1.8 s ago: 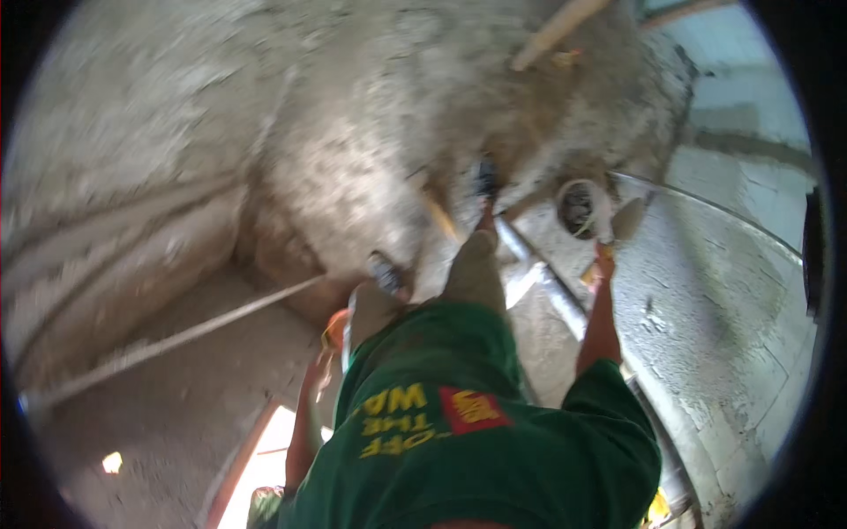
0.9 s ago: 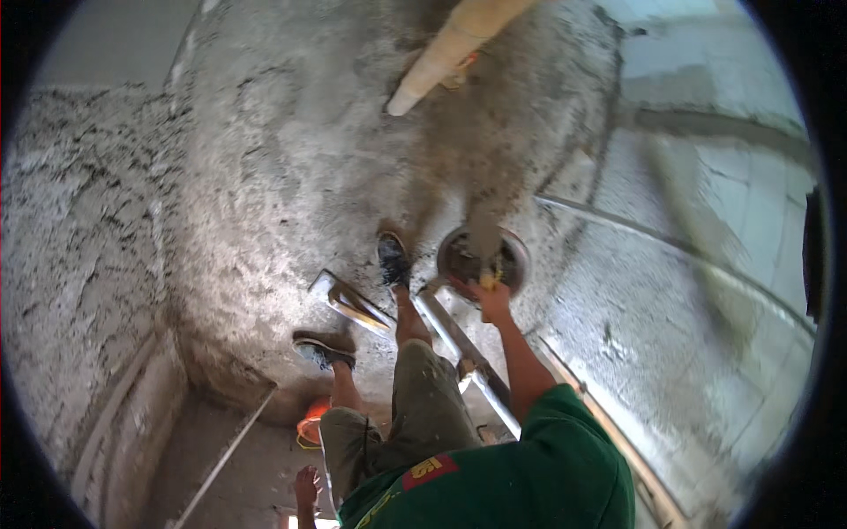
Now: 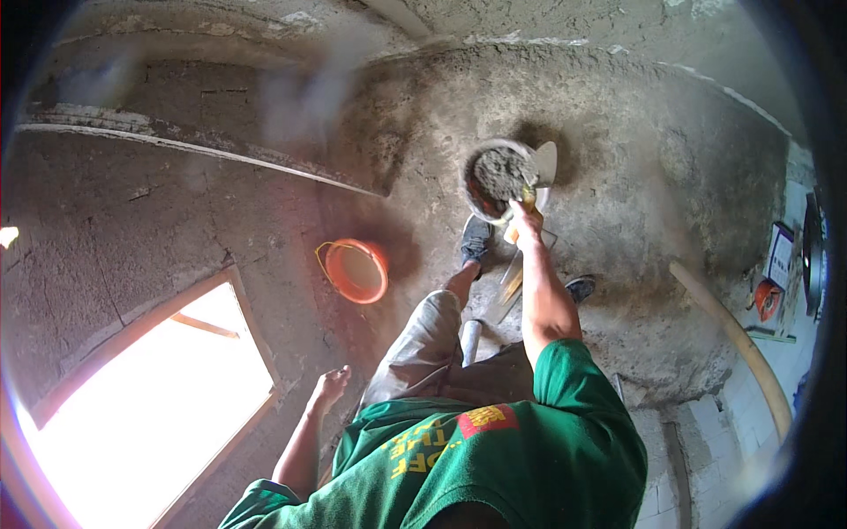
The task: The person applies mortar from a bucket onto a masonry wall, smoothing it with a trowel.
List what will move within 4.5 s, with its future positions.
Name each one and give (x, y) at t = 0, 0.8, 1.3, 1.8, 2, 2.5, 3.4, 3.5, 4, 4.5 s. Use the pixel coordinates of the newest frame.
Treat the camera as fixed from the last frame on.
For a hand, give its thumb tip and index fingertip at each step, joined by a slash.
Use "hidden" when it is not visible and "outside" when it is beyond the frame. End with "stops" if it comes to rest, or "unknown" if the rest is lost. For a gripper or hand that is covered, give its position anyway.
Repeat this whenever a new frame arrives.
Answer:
pointed trowel with wooden handle: (537, 179) (598, 408) (547, 409) (615, 443) (653, 432) (621, 401) (685, 381) (693, 387) (730, 389) (658, 436)
clear plastic cup: hidden hidden (630, 379) (630, 379) (630, 379) (614, 391) (663, 377) (670, 375) (687, 376) (662, 370)
left hand: (347, 367)/(347, 371) (477, 217)/(462, 207) (681, 330)/(679, 315) (701, 401)/(704, 386) (704, 411)/(705, 398) (679, 404)/(677, 396) (687, 404)/(687, 382) (695, 403)/(697, 377) (709, 411)/(703, 389) (672, 440)/(672, 407)
right hand: (511, 198)/(513, 201) (578, 404)/(575, 408) (537, 406)/(523, 406) (612, 440)/(596, 441) (650, 429)/(639, 428) (612, 401)/(607, 403) (669, 400)/(668, 395) (679, 402)/(675, 398) (710, 415)/(706, 409) (677, 446)/(684, 433)

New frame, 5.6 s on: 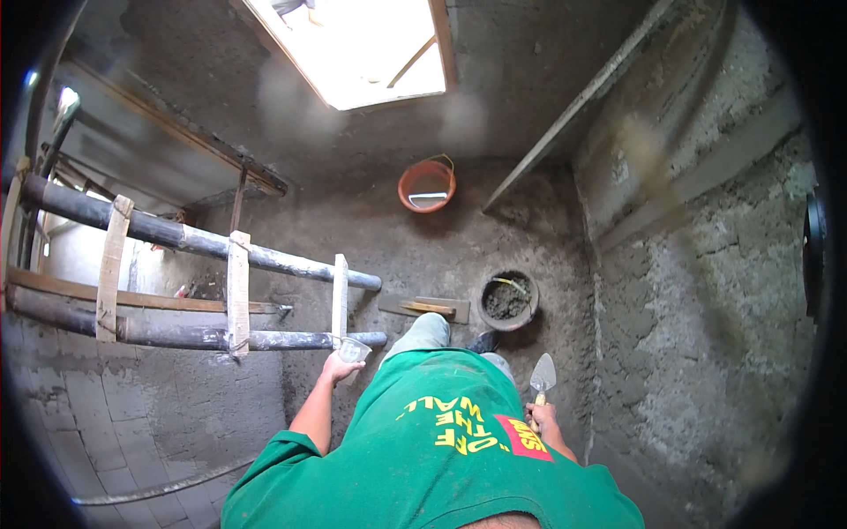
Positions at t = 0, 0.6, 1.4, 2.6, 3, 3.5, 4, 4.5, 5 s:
pointed trowel with wooden handle: (543, 384) (541, 360) (486, 281) (542, 273) (538, 264) (541, 275) (543, 277) (532, 288) (530, 284)
clear plastic cup: (351, 353) (383, 254) (436, 176) (448, 196) (485, 243) (496, 271) (493, 248) (483, 247) (492, 275)
left hand: (363, 365)/(353, 355) (395, 261)/(371, 248) (434, 186)/(432, 168) (448, 204)/(451, 183) (475, 251)/(498, 231) (500, 278)/(522, 262) (489, 253)/(507, 234) (474, 253)/(495, 238) (496, 281)/(516, 267)
right hand: (526, 404)/(532, 408) (522, 377)/(523, 382) (470, 299)/(474, 308) (521, 284)/(524, 283) (517, 273)/(520, 276) (519, 279)/(522, 280) (526, 288)/(529, 290) (513, 291)/(514, 294) (515, 285)/(516, 287)

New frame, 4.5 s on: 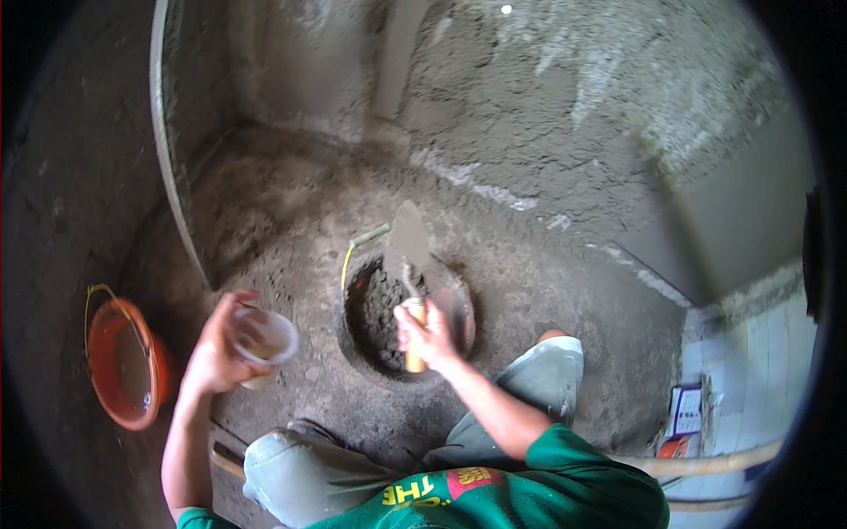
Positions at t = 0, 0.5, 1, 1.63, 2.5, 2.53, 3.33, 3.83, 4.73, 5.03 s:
pointed trowel with wooden handle: (409, 262) (397, 265) (430, 261) (422, 302) (439, 306) (447, 312) (431, 321) (405, 390) (412, 324) (416, 355)
mortar-coated bucket with yellow handle: (404, 317) (403, 318) (405, 321) (405, 321) (405, 321) (405, 321) (409, 319) (396, 341) (384, 339) (394, 340)
clear plastic cup: (263, 341) (342, 345) (123, 320) (121, 334) (247, 331) (219, 331) (125, 362) stops
left hand: (272, 373)/(256, 297) (366, 344)/(346, 280) (134, 324)/(95, 299) (132, 343)/(106, 323) (260, 333)/(252, 286) (226, 336)/(215, 290) (363, 306)/(354, 281) (353, 344)/(352, 307) (350, 319)/(345, 300) (362, 323)/(357, 303)
right hand: (399, 310)/(404, 311) (384, 300)/(387, 300) (468, 280)/(471, 281) (438, 317)/(440, 315) (466, 323)/(465, 319) (469, 316)/(466, 311) (462, 340)/(456, 331) (400, 398)/(399, 396) (446, 335)/(445, 331) (432, 370)/(432, 362)

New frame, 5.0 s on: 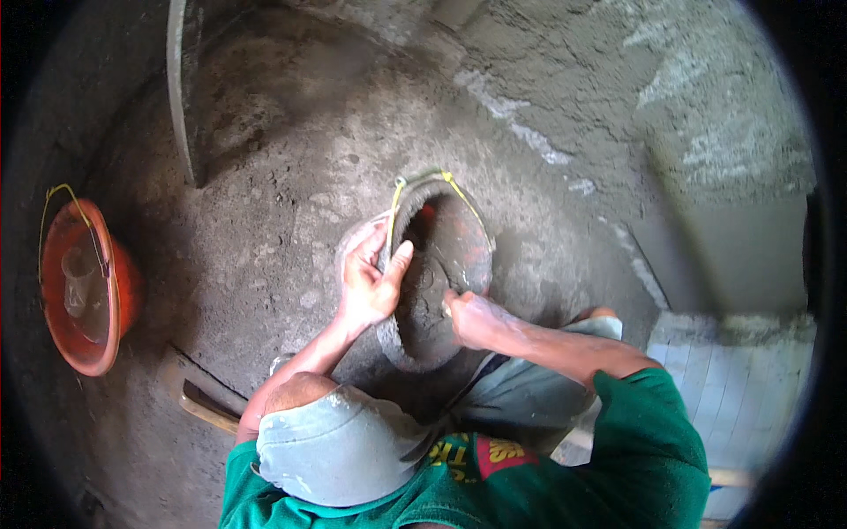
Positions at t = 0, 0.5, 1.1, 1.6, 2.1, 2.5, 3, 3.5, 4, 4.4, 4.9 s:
pointed trowel with wooden handle: (445, 294) (455, 324) (438, 271) (439, 299) (484, 265) (468, 274) (439, 288) (430, 296) (435, 298) (411, 331) (453, 247)
mortar-coated bucket with yellow handle: (426, 272) (426, 281) (417, 270) (421, 271) (429, 253) (431, 254) (425, 273) (428, 278) (427, 283) (427, 276) (444, 261)
left hand: (408, 247)/(404, 220) (401, 255)/(399, 228) (378, 243)/(378, 220) (393, 248)/(389, 226) (414, 249)/(403, 222) (407, 246)/(402, 222) (399, 248)/(399, 225) (409, 255)/(406, 228) (406, 261)/(399, 233) (393, 261)/(396, 245) (415, 258)/(418, 239)
right hand: (462, 314)/(461, 304) (455, 341)/(458, 333) (462, 286)/(451, 291) (472, 314)/(466, 303) (484, 289)/(487, 285) (452, 337)/(447, 334) (453, 293)/(440, 297) (460, 322)/(452, 310) (463, 323)/(459, 305) (419, 349)/(416, 351) (466, 294)/(464, 280)

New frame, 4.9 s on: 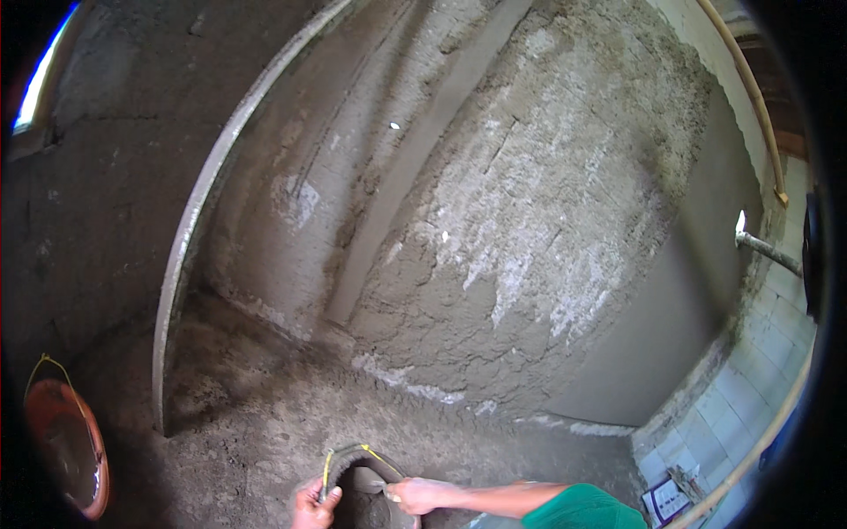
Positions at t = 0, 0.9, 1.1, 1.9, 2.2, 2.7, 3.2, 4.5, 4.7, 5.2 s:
pointed trowel with wooden handle: (372, 484) (374, 483) (374, 483) (365, 488) (377, 522) (417, 528) (369, 523) (386, 498) outside outside
mortar-coated bucket with yellow handle: (367, 495) (357, 488) (353, 488) (356, 509) (355, 511) (360, 515) (356, 508) (359, 510) (361, 508) (365, 505)
right hand: (395, 513)/(391, 505) outside outside (400, 510)/(388, 505) (395, 524)/(398, 523) (424, 527)/(415, 519) (378, 517)/(370, 527) (417, 522)/(411, 512) outside outside

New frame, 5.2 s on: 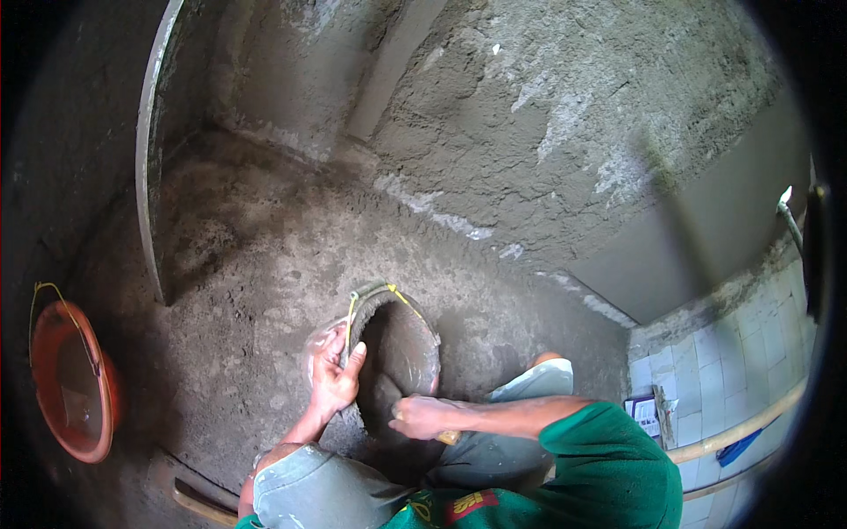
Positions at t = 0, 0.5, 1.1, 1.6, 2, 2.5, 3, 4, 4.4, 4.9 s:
pointed trowel with wooden handle: (392, 401) (395, 393) (380, 406) (391, 366) (382, 386) (429, 340) (387, 384) (512, 67) (544, 79) (577, 95)
mortar-coated bucket with yellow handle: (385, 365) (379, 372) (380, 372) (384, 370) (388, 370) (384, 370) (369, 358) (358, 360) stops
left hand: (361, 348)/(356, 328) (360, 352)/(350, 329) (365, 350)/(361, 326) (364, 348)/(362, 331) (364, 349)/(359, 328) (361, 349)/(358, 334) (326, 329)/(326, 316) outside outside unknown
right hand: (392, 424)/(407, 417) (396, 408)/(407, 402) (394, 424)/(398, 421) (390, 380)/(399, 375) (392, 411)/(396, 407) (461, 360)/(458, 352) (419, 408)/(413, 392) (534, 74)/(537, 78) (567, 89)/(565, 81) (575, 97)/(573, 101)

